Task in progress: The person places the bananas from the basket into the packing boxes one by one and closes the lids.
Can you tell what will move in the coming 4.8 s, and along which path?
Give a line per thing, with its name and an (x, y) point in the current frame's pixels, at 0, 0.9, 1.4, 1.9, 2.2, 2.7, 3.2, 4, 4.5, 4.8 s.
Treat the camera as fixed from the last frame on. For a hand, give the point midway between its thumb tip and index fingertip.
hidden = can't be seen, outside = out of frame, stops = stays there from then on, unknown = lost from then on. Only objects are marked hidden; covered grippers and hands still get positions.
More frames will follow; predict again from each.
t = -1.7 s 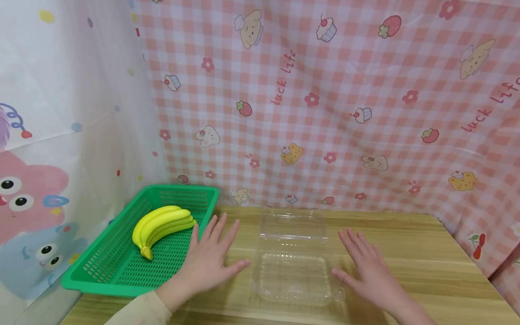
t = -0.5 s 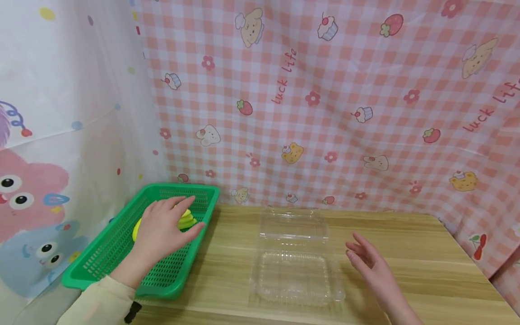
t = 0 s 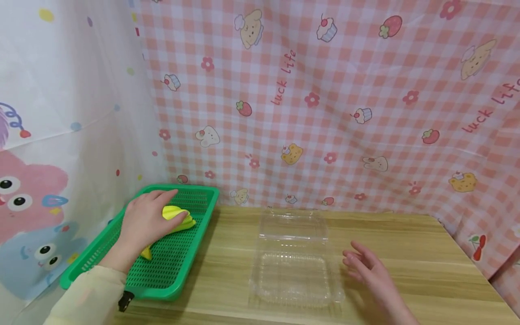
left hand: (183, 201) (171, 191) (176, 192) (178, 200) (180, 205) (183, 211) (181, 215) (178, 213) (178, 209) (179, 207)
right hand: (346, 246) (335, 251) (332, 252) (330, 255) stops

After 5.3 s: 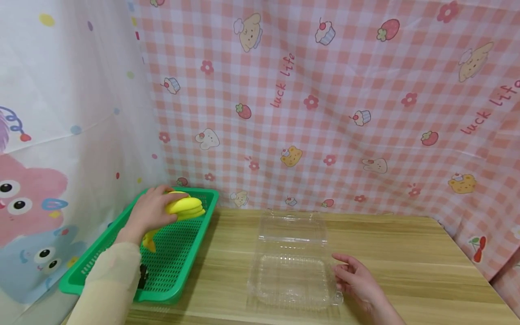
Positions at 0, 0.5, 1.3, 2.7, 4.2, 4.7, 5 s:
bunch of yellow bananas: (173, 212) (185, 202) (222, 205) (298, 257) (301, 271) stops
left hand: (184, 203) (194, 197) (231, 203) (308, 254) (310, 270) stops

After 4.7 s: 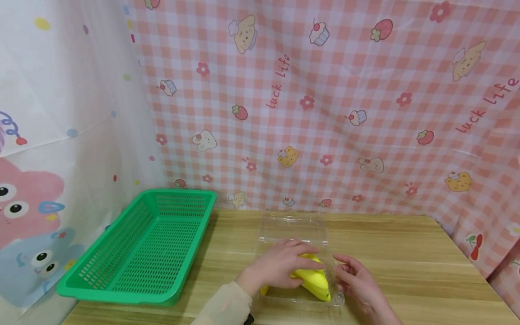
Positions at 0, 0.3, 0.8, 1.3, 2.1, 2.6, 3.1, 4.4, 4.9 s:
left hand: (310, 269) (309, 267) (302, 259) (283, 244) (260, 226) (253, 222) (253, 222) (256, 213) (256, 209)
right hand: (330, 258) (330, 258) (330, 258) (331, 258) (335, 243) (333, 235) (330, 232) (325, 219) (326, 215)

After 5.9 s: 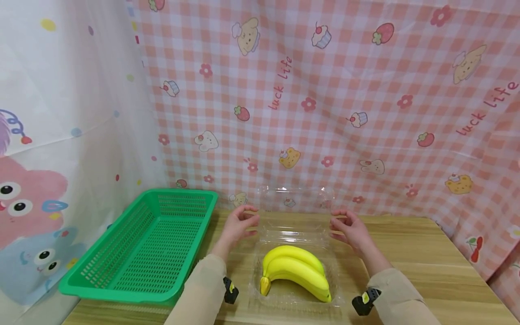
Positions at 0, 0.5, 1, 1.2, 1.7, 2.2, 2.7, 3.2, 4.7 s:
clear plastic clamshell box: (294, 252) (295, 253) (294, 255) (294, 257) (294, 260) (294, 263) (294, 268) stops
left hand: (257, 211) (257, 215) (255, 220) (255, 222) (254, 228) (253, 233) (253, 239) (253, 246) (252, 258)
right hand: (327, 214) (329, 218) (330, 223) (330, 226) (331, 233) (331, 237) (334, 243) (334, 249) (334, 264)

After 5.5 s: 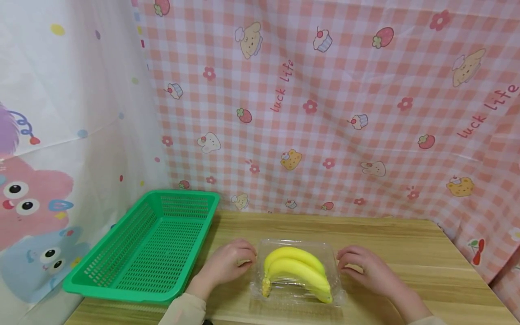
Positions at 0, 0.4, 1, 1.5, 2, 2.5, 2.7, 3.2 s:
left hand: (252, 259) (254, 259) (252, 260) (250, 260) (250, 267) (252, 272) (254, 274) (255, 277)
right hand: (336, 266) (335, 264) (337, 261) (338, 268) (338, 273) (337, 278) (335, 280) (333, 282)

